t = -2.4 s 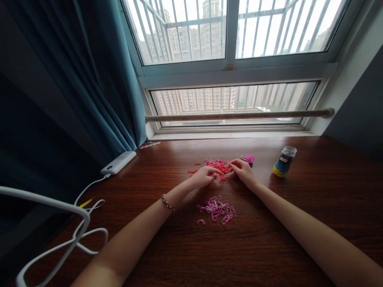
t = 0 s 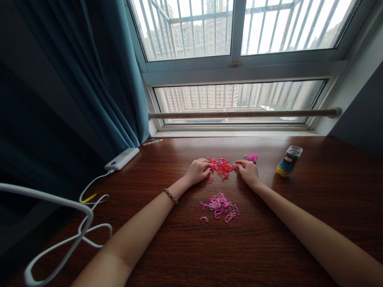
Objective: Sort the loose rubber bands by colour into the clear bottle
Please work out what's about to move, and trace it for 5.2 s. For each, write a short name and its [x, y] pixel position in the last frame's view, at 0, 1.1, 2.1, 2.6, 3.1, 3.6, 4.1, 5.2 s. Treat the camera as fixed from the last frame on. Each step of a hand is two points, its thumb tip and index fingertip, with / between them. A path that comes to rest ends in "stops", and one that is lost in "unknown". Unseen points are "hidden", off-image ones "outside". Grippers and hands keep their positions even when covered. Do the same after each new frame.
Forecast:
left hand: [209, 169]/[213, 168] [208, 166]/[206, 166] [204, 162]/[203, 164] [224, 183]/[225, 183] [225, 186]/[226, 186] [211, 166]/[210, 156] [209, 164]/[210, 163] [220, 173]/[224, 171]
right hand: [239, 164]/[234, 163] [234, 164]/[232, 164] [216, 199]/[213, 199] [236, 167]/[234, 164] [236, 165]/[235, 164] [227, 175]/[223, 177] [232, 167]/[227, 166] [227, 172]/[224, 169]

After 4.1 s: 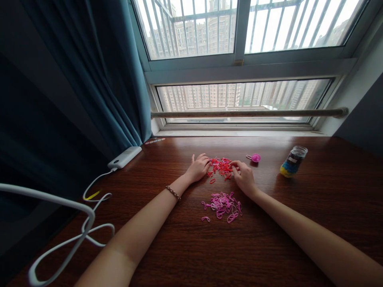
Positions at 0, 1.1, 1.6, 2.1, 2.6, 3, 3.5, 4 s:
left hand: [211, 164]/[212, 163] [223, 173]/[226, 171] [214, 166]/[216, 166] [216, 167]/[219, 167] [213, 167]/[217, 168] [212, 167]/[215, 164] [214, 163]/[216, 161] [211, 160]/[212, 157]
right hand: [234, 167]/[230, 166] [230, 172]/[226, 169] [230, 172]/[227, 166] [232, 170]/[229, 169] [231, 171]/[227, 168] [231, 169]/[226, 166] [229, 180]/[221, 176] [226, 181]/[217, 176]

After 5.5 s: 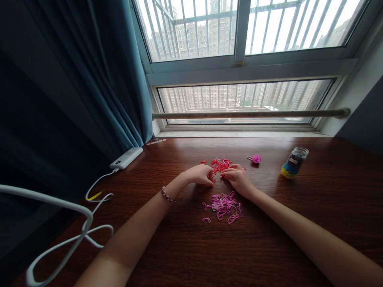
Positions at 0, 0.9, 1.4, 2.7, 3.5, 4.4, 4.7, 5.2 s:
left hand: [213, 185]/[210, 180] [222, 173]/[219, 177] [217, 183]/[211, 187] [207, 160]/[209, 159] [217, 166]/[217, 165] [218, 167]/[219, 160] [215, 163]/[217, 163] [216, 166]/[218, 165]
right hand: [225, 176]/[221, 177] [226, 173]/[225, 174] [230, 170]/[225, 168] [229, 172]/[227, 177] [229, 170]/[224, 162] [234, 164]/[225, 169] [225, 173]/[220, 177] [228, 172]/[224, 182]

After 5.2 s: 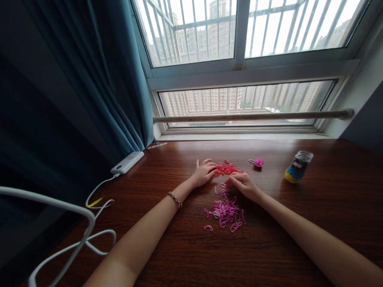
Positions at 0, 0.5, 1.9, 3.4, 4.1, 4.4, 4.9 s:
left hand: [218, 171]/[220, 169] [210, 163]/[214, 160] [207, 162]/[208, 160] [212, 164]/[213, 162] [232, 187]/[230, 188] [224, 174]/[226, 171] [215, 166]/[219, 167]
right hand: [230, 177]/[226, 187] [238, 168]/[233, 168] [239, 168]/[232, 174] [240, 168]/[237, 178] [236, 168]/[232, 164] [233, 170]/[232, 162] [232, 166]/[230, 163]

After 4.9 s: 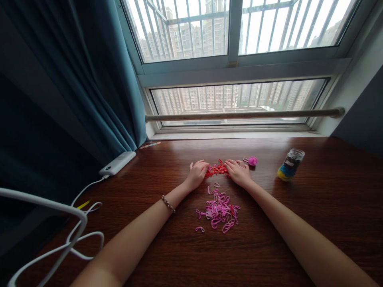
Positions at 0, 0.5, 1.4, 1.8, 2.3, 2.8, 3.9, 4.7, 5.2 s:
left hand: [208, 165]/[212, 167] [211, 171]/[212, 167] [217, 180]/[220, 178] [208, 168]/[210, 170] [206, 165]/[208, 169] [206, 165]/[208, 168] [200, 167]/[200, 169] [208, 174]/[207, 167] [210, 174]/[211, 174]
right hand: [226, 165]/[224, 163] [230, 158]/[223, 170] [234, 156]/[228, 161] [227, 161]/[219, 167] [216, 172]/[213, 169] [217, 172]/[213, 169] [231, 157]/[229, 166] [226, 162]/[222, 162] [215, 180]/[216, 187]

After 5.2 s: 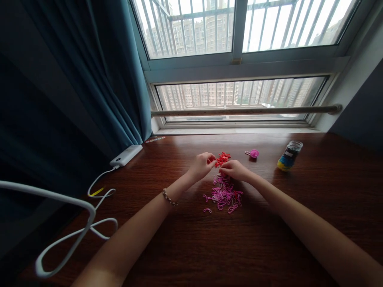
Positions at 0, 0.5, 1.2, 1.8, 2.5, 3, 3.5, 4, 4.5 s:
left hand: [215, 162]/[216, 163] [218, 185]/[221, 184] [223, 199]/[234, 195] [223, 194]/[229, 186] [224, 198]/[231, 193] [208, 168]/[209, 162] [215, 178]/[216, 175] [207, 167]/[209, 177] [217, 178]/[215, 197]
right hand: [220, 169]/[221, 175] [234, 193]/[233, 191] [233, 187]/[232, 187] [234, 187]/[232, 187] [234, 189]/[231, 188] [234, 189]/[228, 184] [228, 197]/[223, 186] [219, 239]/[208, 210] [235, 188]/[232, 184]

